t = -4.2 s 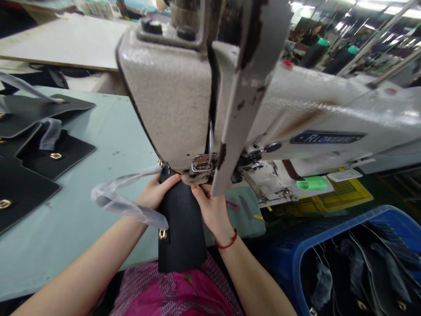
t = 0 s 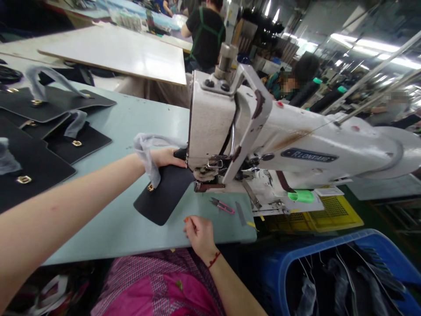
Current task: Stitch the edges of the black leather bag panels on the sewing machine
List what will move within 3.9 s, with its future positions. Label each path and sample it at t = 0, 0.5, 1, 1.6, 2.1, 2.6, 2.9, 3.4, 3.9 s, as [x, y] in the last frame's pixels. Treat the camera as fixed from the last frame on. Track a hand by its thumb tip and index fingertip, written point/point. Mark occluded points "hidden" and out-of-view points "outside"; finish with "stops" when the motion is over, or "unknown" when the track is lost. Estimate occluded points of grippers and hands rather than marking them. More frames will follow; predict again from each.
black leather bag panel with wrapped handle: hidden [182, 196] [179, 194] [179, 193] [180, 193] [180, 185] [182, 190] [183, 193] [183, 194]
right hand: [187, 219]/[182, 226] [194, 188]/[194, 203] [191, 192]/[191, 207] [193, 189]/[196, 205] [193, 186]/[195, 203] [193, 191]/[189, 198] [200, 192]/[198, 199] [206, 184]/[207, 190] [207, 183]/[208, 190]

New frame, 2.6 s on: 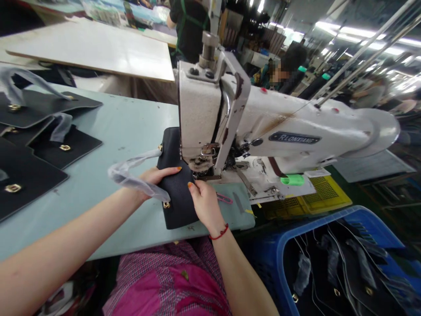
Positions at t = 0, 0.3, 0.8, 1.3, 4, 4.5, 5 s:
black leather bag panel with wrapped handle: [178, 180] [179, 184] [181, 188] [181, 188] [176, 187] stops
left hand: [183, 171]/[183, 169] [184, 175]/[184, 171] [184, 181]/[182, 178] [187, 183]/[186, 179] [152, 206]/[169, 189] [186, 195]/[191, 196] [185, 203]/[182, 213]
right hand: [190, 184]/[187, 191] [197, 185]/[196, 191] [202, 176]/[204, 183] [203, 176]/[205, 182] [197, 197]/[190, 209] [195, 197]/[188, 211] [203, 200]/[195, 211]

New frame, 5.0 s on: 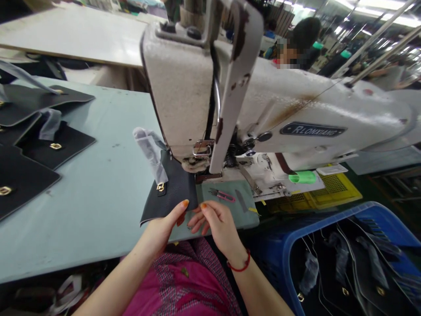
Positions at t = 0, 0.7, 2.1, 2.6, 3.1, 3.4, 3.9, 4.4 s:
black leather bag panel with wrapped handle: [172, 189] [173, 193] [157, 165] [144, 187] [147, 190] [147, 190] [144, 200] [146, 200]
left hand: [184, 204]/[180, 214] [188, 205]/[189, 211] [186, 172]/[172, 185] [188, 178]/[193, 178] [124, 249]/[114, 224] [163, 199]/[170, 165] [178, 209]/[179, 172] [178, 200]/[176, 166]
right hand: [201, 202]/[194, 213] [194, 202]/[196, 214] [196, 208]/[192, 210] [197, 209]/[192, 211] [197, 183]/[189, 197] [183, 178]/[188, 197] [189, 179]/[199, 194] [194, 190]/[202, 206]

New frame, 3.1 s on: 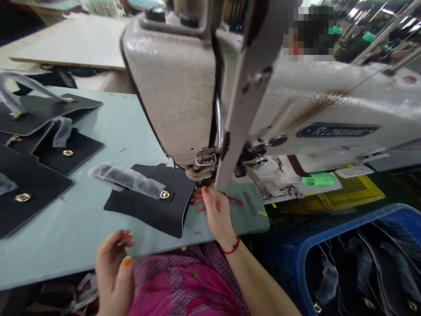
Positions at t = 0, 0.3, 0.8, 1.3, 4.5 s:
black leather bag panel with wrapped handle: [153, 197] [153, 196] [150, 207] [152, 207] hidden
left hand: [133, 256]/[122, 231] [169, 204]/[176, 169] [184, 216]/[185, 177] [184, 206]/[182, 170] unknown
right hand: [204, 188]/[196, 203] [189, 183]/[194, 203] [195, 184]/[206, 200] [200, 196]/[209, 212] [202, 202]/[195, 215]

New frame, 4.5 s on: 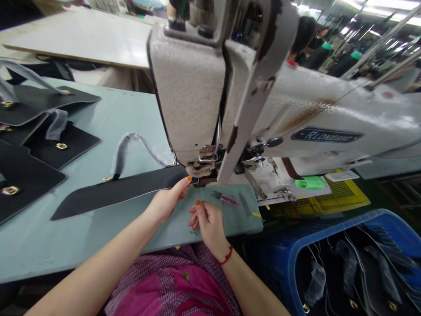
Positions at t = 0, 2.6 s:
right hand: [198, 200]/[190, 214] [183, 181]/[186, 201]

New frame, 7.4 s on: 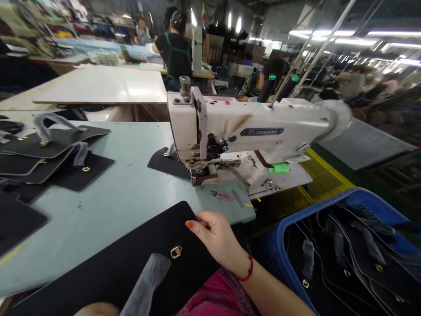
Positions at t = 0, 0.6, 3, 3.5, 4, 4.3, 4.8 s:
black leather bag panel with wrapped handle: [128, 272] [169, 219] [151, 245] [155, 246] [164, 244] [180, 229] [188, 235]
right hand: [186, 224]/[201, 237] [205, 218]/[194, 210] [204, 202]/[202, 204] [212, 196]/[221, 214] [213, 199]/[224, 216] [225, 193]/[228, 206] [226, 197]/[229, 199]

